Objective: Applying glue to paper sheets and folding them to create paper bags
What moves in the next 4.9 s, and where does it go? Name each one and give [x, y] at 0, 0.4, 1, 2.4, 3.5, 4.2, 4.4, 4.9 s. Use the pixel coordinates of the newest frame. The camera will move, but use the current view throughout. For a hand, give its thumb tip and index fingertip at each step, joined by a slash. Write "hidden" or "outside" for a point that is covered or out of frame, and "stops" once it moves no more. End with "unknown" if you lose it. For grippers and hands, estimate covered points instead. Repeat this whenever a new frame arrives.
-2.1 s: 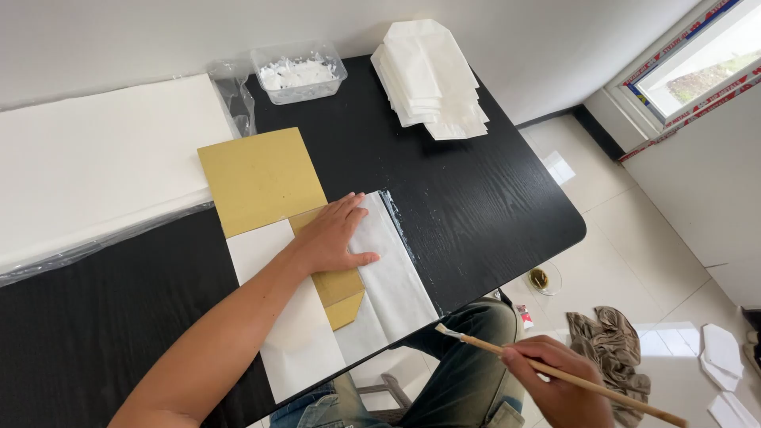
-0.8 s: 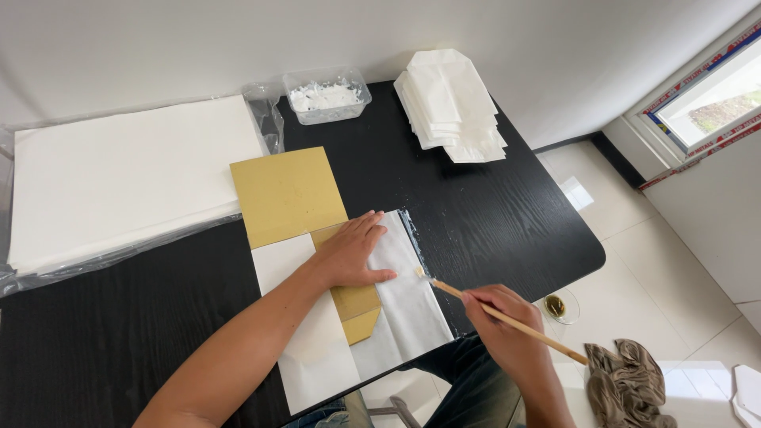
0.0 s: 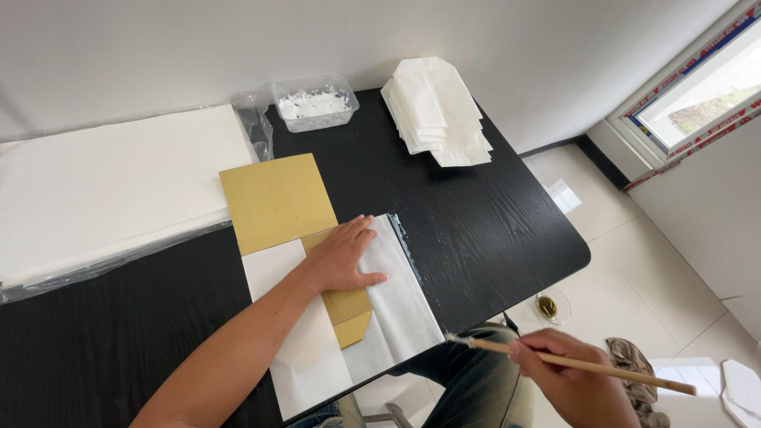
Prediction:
wooden glue brush: [568, 363] [457, 273] [456, 279] [476, 274] [500, 288] [440, 257] [449, 264] [463, 283]
right hand: [515, 354]/[513, 354] [428, 259]/[427, 248] [425, 268]/[422, 264] [444, 264]/[440, 252] [465, 274]/[459, 266] [416, 244]/[412, 241] [423, 254]/[419, 250] [434, 271]/[430, 265]

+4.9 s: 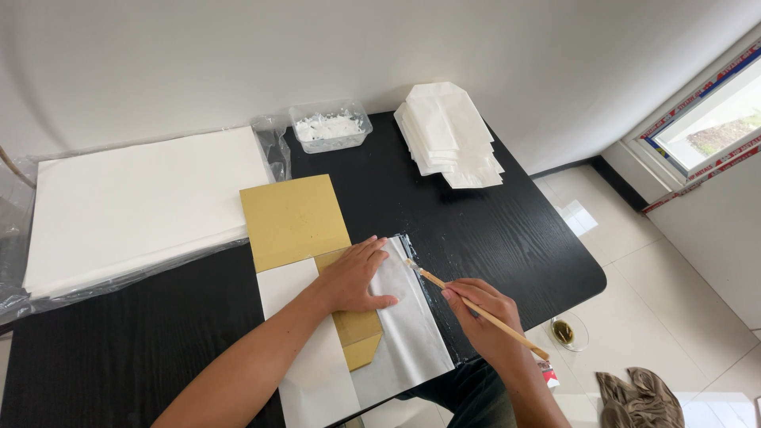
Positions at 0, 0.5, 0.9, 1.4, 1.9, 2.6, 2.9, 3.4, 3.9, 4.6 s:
wooden glue brush: [476, 308] [495, 340] [536, 399] [573, 411] [552, 388] [575, 419] [565, 389] [500, 355] [542, 403] [539, 364]
right hand: [446, 295]/[443, 288] [460, 327]/[456, 323] [494, 381]/[486, 376] [522, 400]/[513, 381] [514, 356]/[509, 354] [534, 380]/[522, 394] [532, 355]/[527, 342] [463, 332]/[465, 328] [495, 378]/[492, 383] [488, 339]/[485, 327]

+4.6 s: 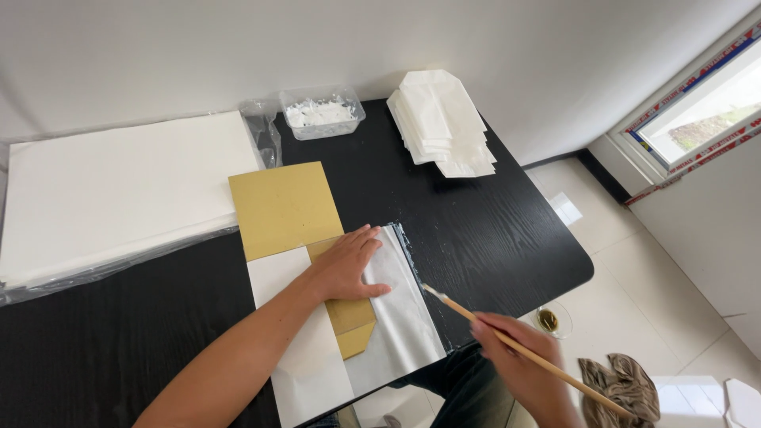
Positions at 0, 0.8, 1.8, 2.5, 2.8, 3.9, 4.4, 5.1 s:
wooden glue brush: [527, 352] [492, 344] [456, 225] [430, 183] [440, 168] [384, 122] stops
white paper sheet: [350, 326] [348, 325] [352, 326] [352, 319] [353, 316] [338, 281] [343, 299] [347, 319]
left hand: [389, 288]/[382, 245] [388, 290]/[379, 246] [388, 291]/[378, 249] [388, 289]/[379, 249] [389, 290]/[379, 250] [390, 252]/[371, 212] [384, 246]/[370, 215] [370, 232]/[364, 209]
right hand: [477, 328]/[474, 316] [452, 328]/[447, 322] [439, 257]/[445, 261] [413, 213]/[418, 218] [414, 194]/[418, 199] [362, 137]/[372, 130] [432, 257]/[447, 277] [418, 374]/[418, 362]

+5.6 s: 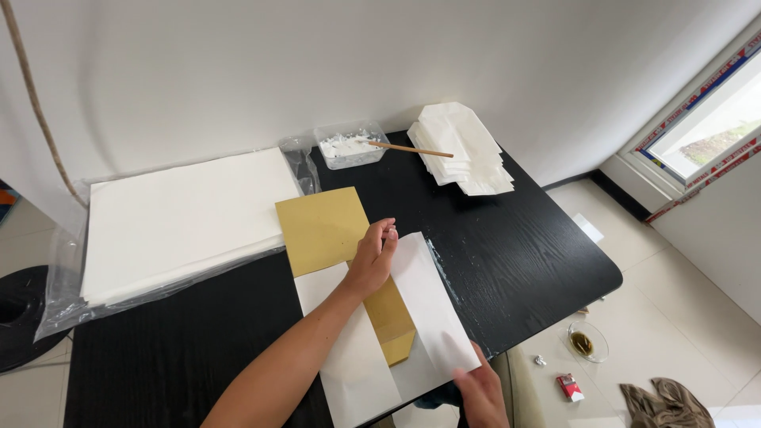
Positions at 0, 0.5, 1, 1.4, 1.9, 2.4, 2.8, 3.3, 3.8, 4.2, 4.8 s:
white paper sheet: [386, 331] [402, 317] [411, 324] [404, 320] [402, 318] [400, 321] [398, 320] [380, 327] stops
left hand: [393, 232]/[394, 222] [349, 247]/[344, 219] [358, 315]/[330, 279] [375, 298]/[347, 260] [367, 337]/[333, 291] [382, 350]/[339, 286] [383, 349]/[340, 283] [386, 350]/[341, 282] [388, 351]/[365, 288] [391, 355]/[365, 295] [392, 355]/[361, 284]
right hand: [453, 352]/[444, 336] [541, 303]/[460, 286] [516, 275]/[452, 270] [498, 276]/[442, 277] [476, 264]/[427, 272] [475, 261]/[424, 265] [474, 259]/[425, 265] [429, 261]/[378, 275] [380, 281]/[364, 282] [371, 287]/[357, 271] [368, 308]/[357, 275]

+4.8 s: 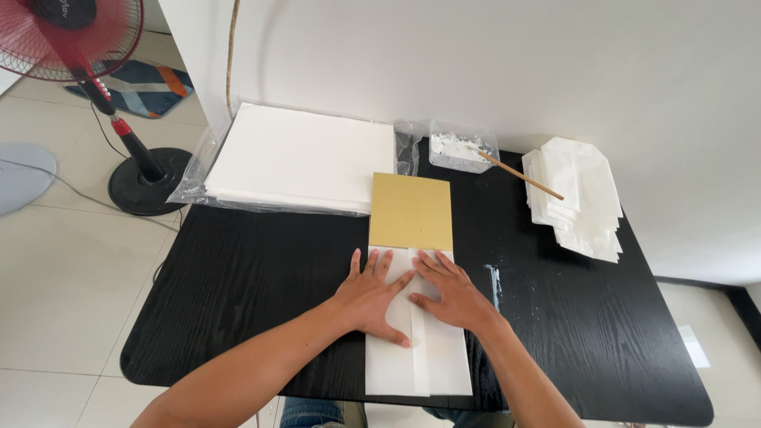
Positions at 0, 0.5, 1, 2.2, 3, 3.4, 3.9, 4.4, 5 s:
white paper sheet: [416, 321] [417, 322] [414, 322] [403, 320] [404, 324] stops
left hand: [413, 348]/[414, 273] [416, 352]/[415, 276] [411, 351]/[415, 273] [388, 377]/[390, 321] [389, 358]/[402, 334] [390, 360]/[401, 324] [390, 373]/[393, 330] [389, 387]/[392, 342] [388, 406]/[385, 346]
right hand: [410, 297]/[413, 263] [411, 307]/[423, 265] [417, 361]/[414, 321] [409, 406]/[407, 385] [399, 420]/[393, 390] [401, 421]/[399, 382] [412, 378]/[401, 347] [412, 301]/[404, 275] [408, 408]/[422, 344]

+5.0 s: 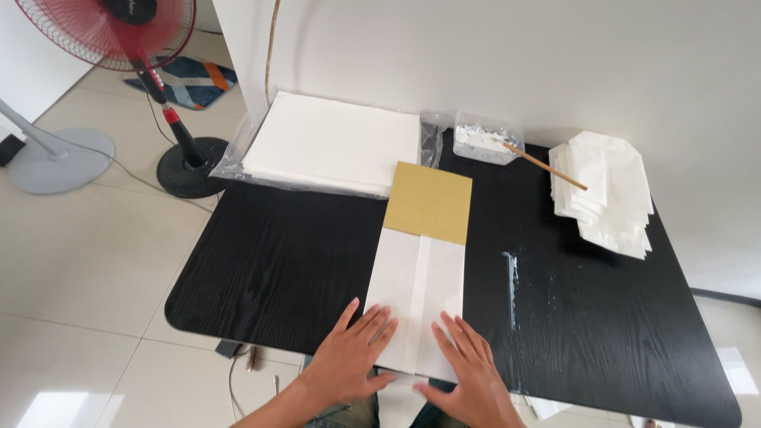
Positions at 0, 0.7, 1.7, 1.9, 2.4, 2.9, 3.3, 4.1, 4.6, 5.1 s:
left hand: [397, 376]/[397, 320] [411, 358]/[401, 312] [381, 327]/[400, 301] [388, 316]/[400, 291] [387, 310]/[401, 284] [392, 292]/[391, 260] [390, 302]/[404, 298] [399, 304]/[409, 300] [403, 303]/[417, 288] [395, 303]/[420, 291]
right hand: [417, 379]/[433, 321] [421, 366]/[429, 332] [438, 342]/[432, 310] [433, 326]/[428, 297] [426, 307]/[425, 291] [443, 308]/[442, 295] [433, 308]/[435, 289] [430, 313]/[434, 286] stops

